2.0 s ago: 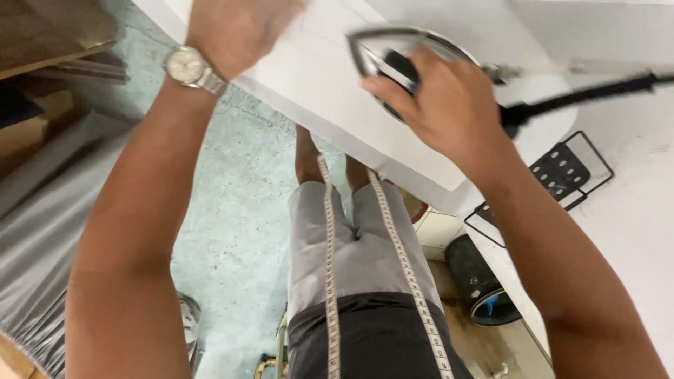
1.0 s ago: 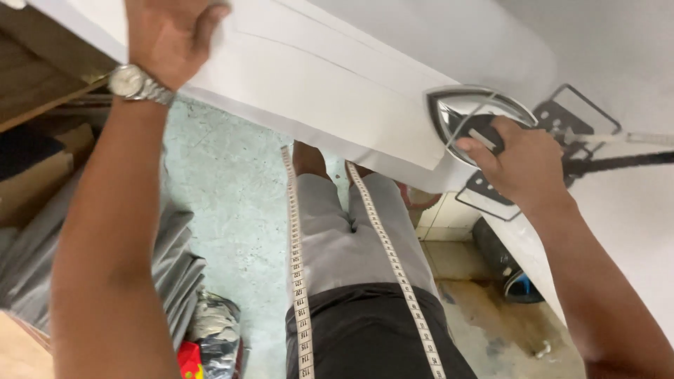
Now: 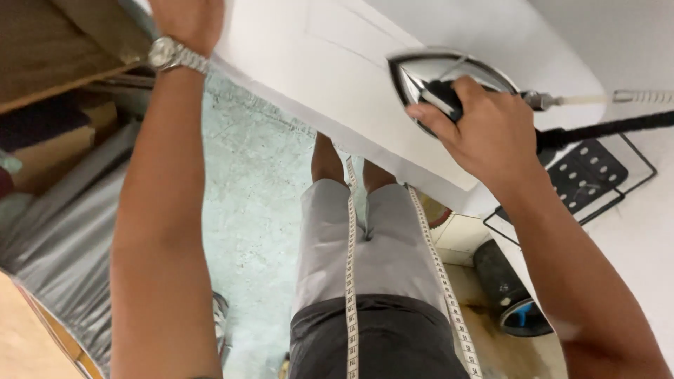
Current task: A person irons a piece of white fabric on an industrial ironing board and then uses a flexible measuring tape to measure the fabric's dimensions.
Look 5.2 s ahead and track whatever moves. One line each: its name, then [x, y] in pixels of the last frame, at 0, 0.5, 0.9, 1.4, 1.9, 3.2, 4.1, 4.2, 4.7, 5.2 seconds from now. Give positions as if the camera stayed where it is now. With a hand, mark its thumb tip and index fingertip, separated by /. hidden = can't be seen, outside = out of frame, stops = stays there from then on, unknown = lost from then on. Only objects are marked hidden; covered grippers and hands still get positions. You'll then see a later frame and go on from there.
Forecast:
black and chrome steam iron: [458, 97] outside outside outside [468, 128] [657, 258] outside stops
translucent water hose: [621, 97] [621, 97] [621, 97] [621, 97] [621, 97] [621, 97] outside outside outside outside
right hand: [414, 113]/[461, 102] outside/[325, 1] outside outside/[285, 6] [404, 88]/[423, 109] [587, 259]/[568, 250] outside outside outside outside

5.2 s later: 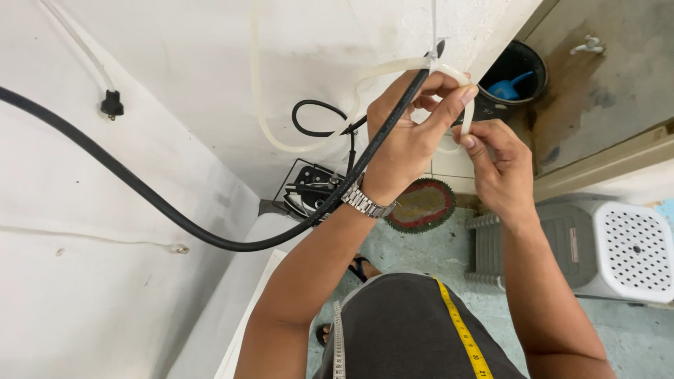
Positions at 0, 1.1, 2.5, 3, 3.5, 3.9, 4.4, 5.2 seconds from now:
black and chrome steam iron: [318, 194] [318, 194] [325, 201] [282, 270] [238, 358] [232, 370] [229, 371] [243, 367]
translucent water hose: [463, 82] [474, 81] hidden [165, 354] stops
left hand: [469, 92]/[463, 92] [480, 89]/[478, 90] [314, 326]/[299, 326] unknown
right hand: [463, 135]/[456, 132] [468, 136]/[468, 131] [298, 196]/[305, 188] [268, 288]/[276, 269] outside/[230, 372] outside/[230, 375] outside/[231, 374] outside

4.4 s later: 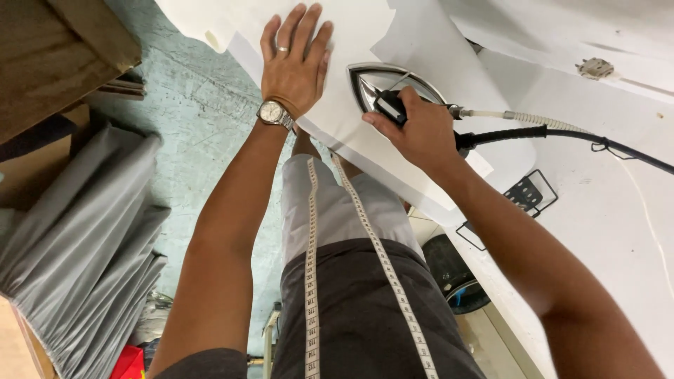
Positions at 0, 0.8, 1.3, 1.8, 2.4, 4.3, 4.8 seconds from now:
black and chrome steam iron: [405, 103] [412, 113] [408, 102] [420, 112] [463, 149] [405, 83] [412, 90]
left hand: [329, 49]/[331, 24] [322, 49]/[320, 24] [324, 43]/[323, 16] [333, 55]/[332, 27] [351, 56]/[353, 33] [311, 33]/[321, 1] unknown
right hand: [367, 117]/[404, 107] [346, 113]/[370, 95] [347, 104]/[370, 92] [358, 110]/[374, 101] [425, 146]/[448, 142] [362, 79]/[399, 80] [357, 82]/[390, 77]

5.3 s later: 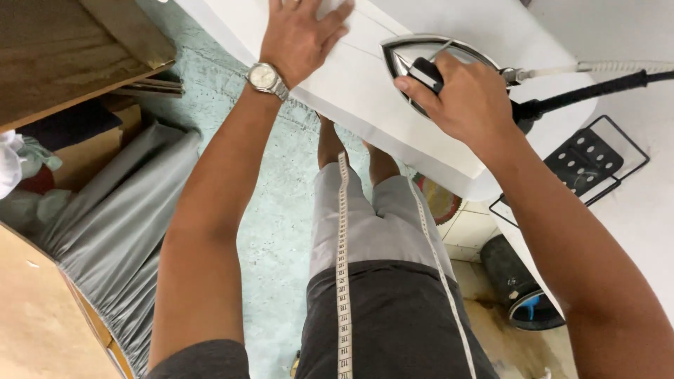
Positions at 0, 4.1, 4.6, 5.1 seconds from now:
left hand: [349, 23]/[352, 0] [342, 235]/[336, 226] [270, 322]/[277, 312] [280, 311]/[285, 302]

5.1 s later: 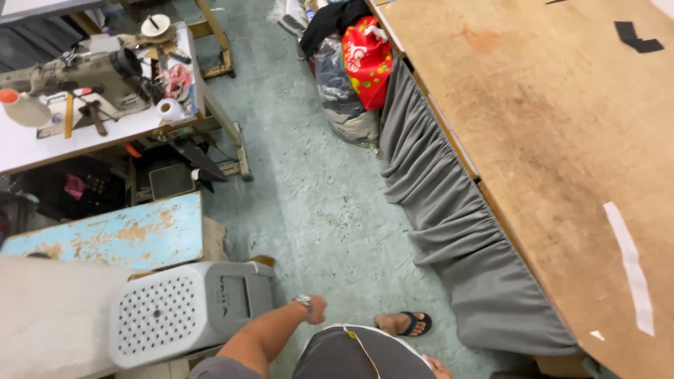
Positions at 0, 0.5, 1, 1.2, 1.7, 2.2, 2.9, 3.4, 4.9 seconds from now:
curved white fabric strip: [632, 267] [632, 267] [672, 249] [662, 263] outside outside outside outside outside
left hand: [329, 321]/[323, 311] [417, 258]/[419, 251] [593, 251]/[610, 255] [597, 253]/[624, 255] [528, 359]/[524, 359] outside outside outside outside
right hand: [421, 348]/[420, 359] [580, 332]/[583, 337] outside outside outside outside outside outside outside

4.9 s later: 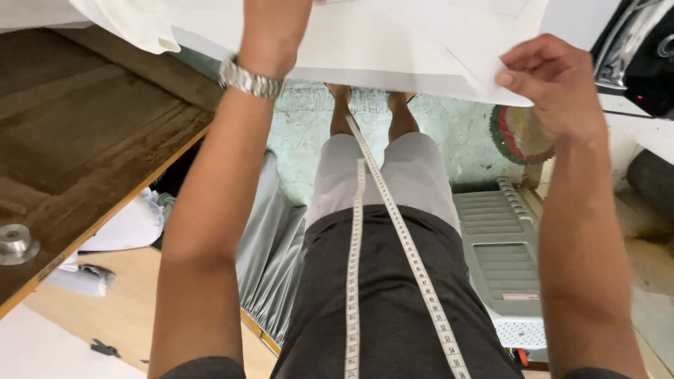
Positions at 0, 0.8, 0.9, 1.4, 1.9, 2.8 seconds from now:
curved white fabric strip: [421, 26] [403, 35] [403, 35] [431, 55] stops
left hand: outside [318, 30]/[313, 36] [317, 28]/[312, 34] [412, 84]/[410, 37] [423, 80]/[415, 36] [415, 75]/[406, 34]
right hand: [494, 76]/[504, 59] [485, 38]/[497, 42] [485, 37]/[498, 42] [498, 63]/[512, 47] [441, 96]/[471, 49] [443, 91]/[475, 47]

